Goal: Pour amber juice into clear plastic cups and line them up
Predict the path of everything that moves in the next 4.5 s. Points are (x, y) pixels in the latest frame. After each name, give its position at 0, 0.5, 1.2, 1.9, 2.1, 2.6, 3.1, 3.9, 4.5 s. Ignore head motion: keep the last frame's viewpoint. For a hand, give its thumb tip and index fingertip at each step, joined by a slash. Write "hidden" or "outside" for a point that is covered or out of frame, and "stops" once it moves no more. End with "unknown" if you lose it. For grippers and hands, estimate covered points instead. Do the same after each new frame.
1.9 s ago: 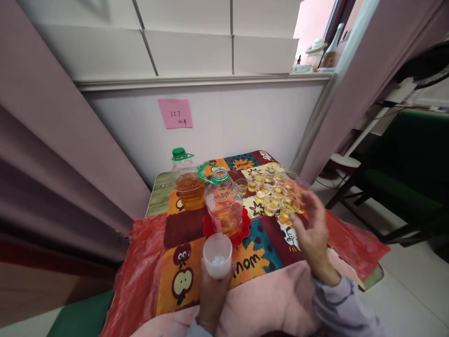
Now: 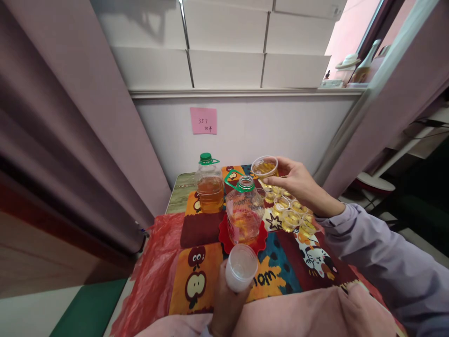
clear plastic cup: (265, 172) (262, 171) (264, 169) (262, 167) (261, 167) (255, 170) (247, 172) (256, 257) hidden
right hand: (260, 181)/(259, 164) (257, 181)/(255, 161) (263, 176)/(255, 158) (266, 172)/(252, 153) (266, 171)/(250, 153) (264, 172)/(243, 156) (251, 172)/(230, 172) (253, 273)/(258, 233) (309, 225)/(329, 212)

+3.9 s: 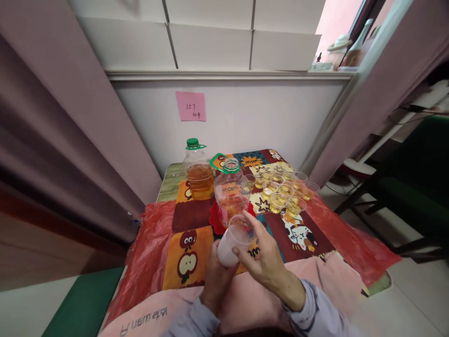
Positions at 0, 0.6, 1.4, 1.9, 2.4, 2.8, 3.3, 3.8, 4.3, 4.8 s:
clear plastic cup: (293, 208) (295, 209) (298, 197) (292, 195) (290, 194) (288, 193) (262, 210) hidden hidden hidden
right hand: (236, 247)/(242, 212) (293, 205)/(313, 194) (292, 199)/(301, 190) (293, 201)/(292, 187) (296, 200)/(288, 187) (290, 197)/(280, 189) (262, 216)/(272, 186) (260, 239)/(260, 204) (269, 203)/(283, 202) (272, 198)/(281, 193)

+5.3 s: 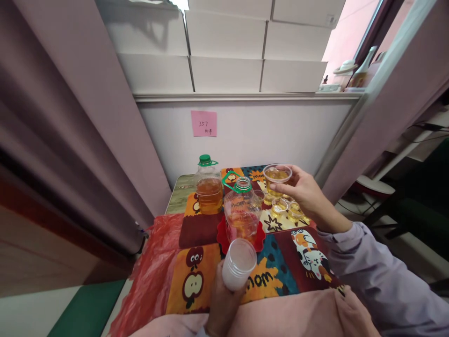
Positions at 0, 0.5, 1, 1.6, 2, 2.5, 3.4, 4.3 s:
clear plastic cup: (276, 180) (261, 173) (260, 172) (262, 171) (261, 171) (259, 171) (252, 170) (267, 179)
right hand: (267, 185)/(273, 171) (254, 182)/(257, 167) (254, 184)/(253, 166) (258, 182)/(254, 161) (256, 181)/(251, 159) (258, 178)/(247, 159) (257, 176)/(238, 160) (256, 189)/(262, 156)

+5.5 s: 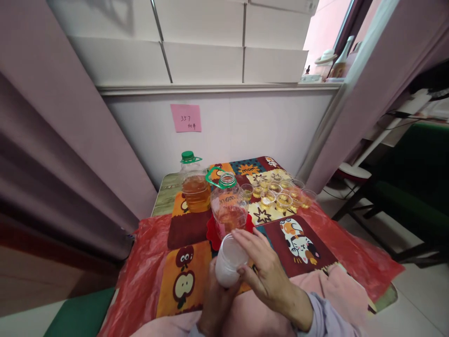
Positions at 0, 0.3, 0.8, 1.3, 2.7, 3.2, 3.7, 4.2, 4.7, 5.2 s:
tall stack of clear plastic cups: (230, 261) (232, 264) (173, 207) stops
clear plastic cup: (307, 198) (307, 198) (307, 198) (307, 198) (304, 192) (301, 191) (263, 253) (186, 263) (195, 265) (198, 267)
clear plastic cup: (296, 198) (296, 198) (296, 198) (296, 198) (296, 198) (296, 198) (296, 198) (296, 198) (298, 200) (300, 182)
left hand: (238, 272)/(225, 258) (242, 277)/(230, 263) (187, 217)/(174, 216) (186, 228)/(163, 221) (196, 256)/(183, 247) (196, 257)/(183, 247) (246, 290)/(224, 254) (199, 260)/(183, 256) (203, 263)/(191, 256) (206, 265)/(193, 256)
right hand: (236, 269)/(233, 232) (236, 266)/(234, 232) (274, 258)/(277, 229) (313, 207)/(327, 199) (309, 197)/(306, 186) (309, 194)/(299, 186) (256, 265)/(257, 239) (297, 205)/(307, 197) (292, 201)/(299, 197) (295, 184)/(298, 174)

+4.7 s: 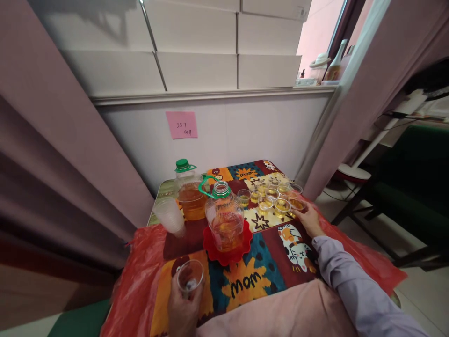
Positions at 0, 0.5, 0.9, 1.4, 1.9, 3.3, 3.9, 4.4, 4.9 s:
clear plastic cup: (190, 279) (193, 281) (195, 283) (194, 283) (194, 282) (194, 283) (194, 283) (194, 283) (201, 286)
clear plastic cup: (296, 206) (296, 189) (247, 174) (236, 176) (237, 175) (235, 175) (229, 175) (221, 178) (236, 235)
left hand: (199, 276)/(187, 268) (202, 278)/(189, 268) (203, 282)/(191, 270) (202, 282)/(192, 270) (203, 282)/(192, 270) (202, 282)/(191, 270) (202, 281)/(191, 270) (203, 282)/(192, 271) (210, 287)/(199, 271)
right hand: (290, 207)/(297, 202) (290, 192)/(294, 180) (241, 184)/(241, 166) (231, 189)/(230, 171) (235, 186)/(231, 167) (238, 180)/(222, 163) (238, 178)/(215, 165) (226, 176)/(206, 176) (230, 245)/(238, 197)

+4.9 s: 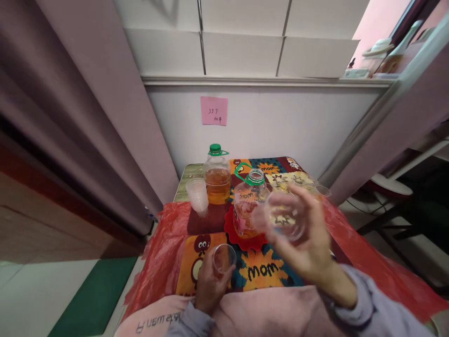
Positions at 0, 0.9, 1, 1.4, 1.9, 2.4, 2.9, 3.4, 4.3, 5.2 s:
clear plastic cup: (305, 207) (305, 207) (305, 207) (304, 207) (304, 198) (300, 196) (298, 194) (296, 195) (246, 244) hidden
right hand: (271, 225)/(290, 180) (254, 265)/(267, 228) (291, 225)/(311, 209) (298, 206)/(308, 204) (300, 201)/(307, 192) (301, 202)/(302, 190) (300, 201)/(298, 187) (300, 202)/(293, 188) (242, 257)/(249, 224) (282, 201)/(296, 199)

